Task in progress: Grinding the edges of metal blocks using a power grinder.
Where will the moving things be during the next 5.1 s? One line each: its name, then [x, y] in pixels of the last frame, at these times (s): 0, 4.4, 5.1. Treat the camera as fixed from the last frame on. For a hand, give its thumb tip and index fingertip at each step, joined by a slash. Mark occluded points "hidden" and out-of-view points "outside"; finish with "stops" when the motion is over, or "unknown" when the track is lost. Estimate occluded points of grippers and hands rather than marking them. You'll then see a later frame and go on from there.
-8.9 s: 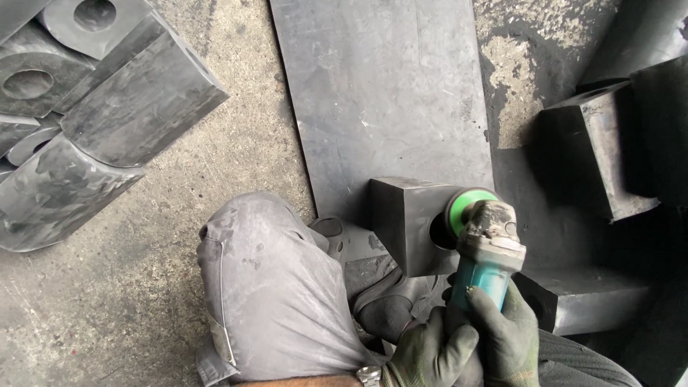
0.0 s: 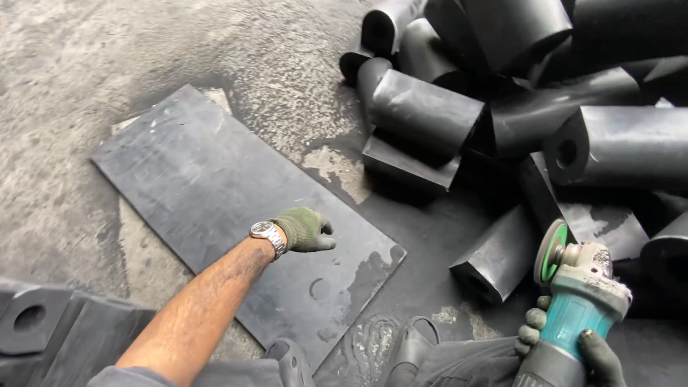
teal angle grinder with green disc: [581, 298] [502, 276] [367, 361]
dark D-shaped block with bore hole: [426, 113] [293, 267] [281, 255]
left hand: [330, 245]/[326, 232] [319, 295]/[310, 273] [275, 234]/[278, 230]
right hand: [595, 330]/[548, 294] [513, 310]/[507, 280] outside/[372, 367]

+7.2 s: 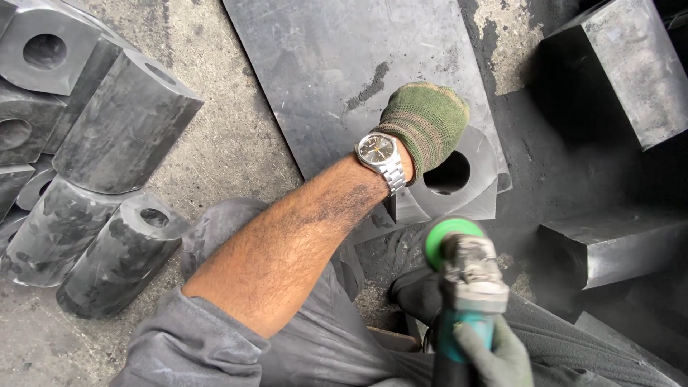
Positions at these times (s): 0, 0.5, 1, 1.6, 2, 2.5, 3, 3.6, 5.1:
teal angle grinder with green disc: [472, 290] [470, 288] [453, 291] [459, 286] [467, 287] [575, 305] [459, 319] [450, 320] [472, 318]
dark D-shaped block with bore hole: [443, 177] [440, 177] [439, 177] [439, 176] [436, 178] [434, 179] [435, 201] stops
left hand: [440, 126]/[439, 124] [437, 126]/[437, 123] [437, 126]/[437, 122] [431, 127]/[432, 122] [429, 131]/[433, 124] [424, 151]/[422, 138] [437, 173]/[456, 165] [444, 159]/[440, 150] [441, 159]/[442, 148]
right hand: [459, 330]/[464, 304] [454, 329]/[457, 302] [441, 333]/[448, 302] [456, 326]/[460, 298] [463, 327]/[463, 302] [555, 345]/[546, 308] [454, 354]/[456, 323] [448, 348]/[454, 321] [462, 350]/[464, 328]

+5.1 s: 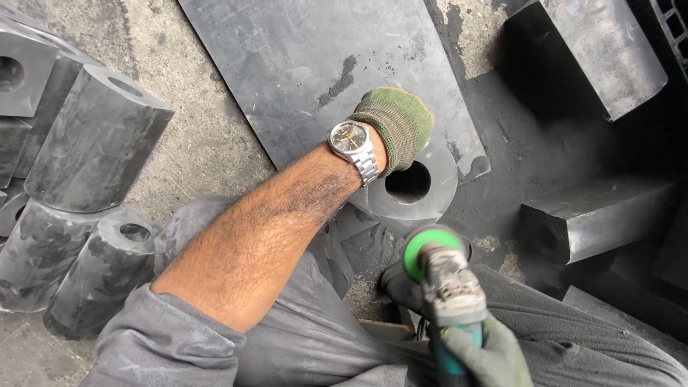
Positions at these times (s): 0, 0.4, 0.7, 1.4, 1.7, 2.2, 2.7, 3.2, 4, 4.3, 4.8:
teal angle grinder with green disc: [454, 298] [461, 295] [458, 284] [417, 275] [466, 265] [436, 271] [428, 278] [441, 281] [404, 263] [445, 273] [438, 269]
left hand: [405, 142]/[406, 131] [404, 140]/[404, 131] [406, 140]/[405, 135] [405, 144]/[405, 136] [405, 146]/[404, 137] [409, 144]/[408, 136] [408, 143]/[406, 136] [409, 141]/[409, 133] [418, 134]/[409, 128] [421, 137]/[408, 126] [416, 132]/[405, 123]
right hand: [445, 330]/[447, 308] [452, 330]/[451, 309] [450, 318]/[450, 298] [412, 309]/[412, 283] [457, 293]/[453, 278] [428, 301]/[429, 282] [422, 311]/[424, 289] [434, 314]/[435, 294] [403, 293]/[405, 273] [435, 300]/[434, 283] [429, 303]/[429, 285]

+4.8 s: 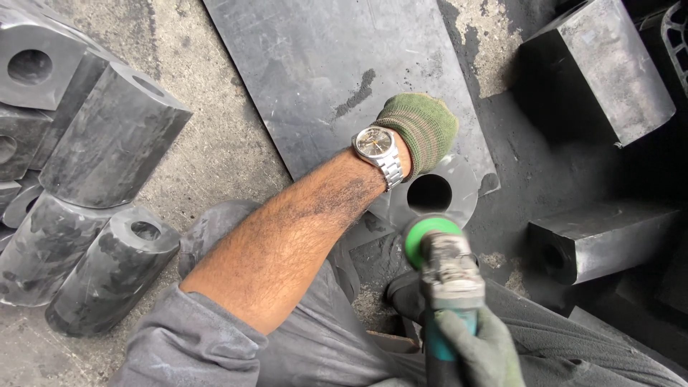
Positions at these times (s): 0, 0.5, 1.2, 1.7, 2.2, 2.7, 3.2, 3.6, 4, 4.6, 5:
teal angle grinder with green disc: [451, 284] [462, 288] [471, 278] [468, 285] [488, 323] [466, 312] [446, 289] [462, 287] [476, 286] [441, 275] [453, 284]
left hand: [439, 149]/[428, 138] [434, 145]/[427, 139] [433, 141]/[426, 136] [429, 138]/[424, 138] [418, 176]/[409, 161] [425, 174]/[428, 162] [427, 149]/[429, 143] [426, 149]/[429, 142] [427, 147]/[431, 139] [422, 145]/[428, 137] [419, 147]/[421, 141]
right hand: [443, 317]/[441, 299] [456, 315]/[457, 300] [466, 310]/[464, 299] [464, 316]/[462, 302] [485, 361]/[480, 328] [463, 335]/[458, 314] [445, 316]/[448, 296] [458, 317]/[461, 296] [471, 313]/[472, 297] [439, 302]/[440, 287] [451, 311]/[453, 292]

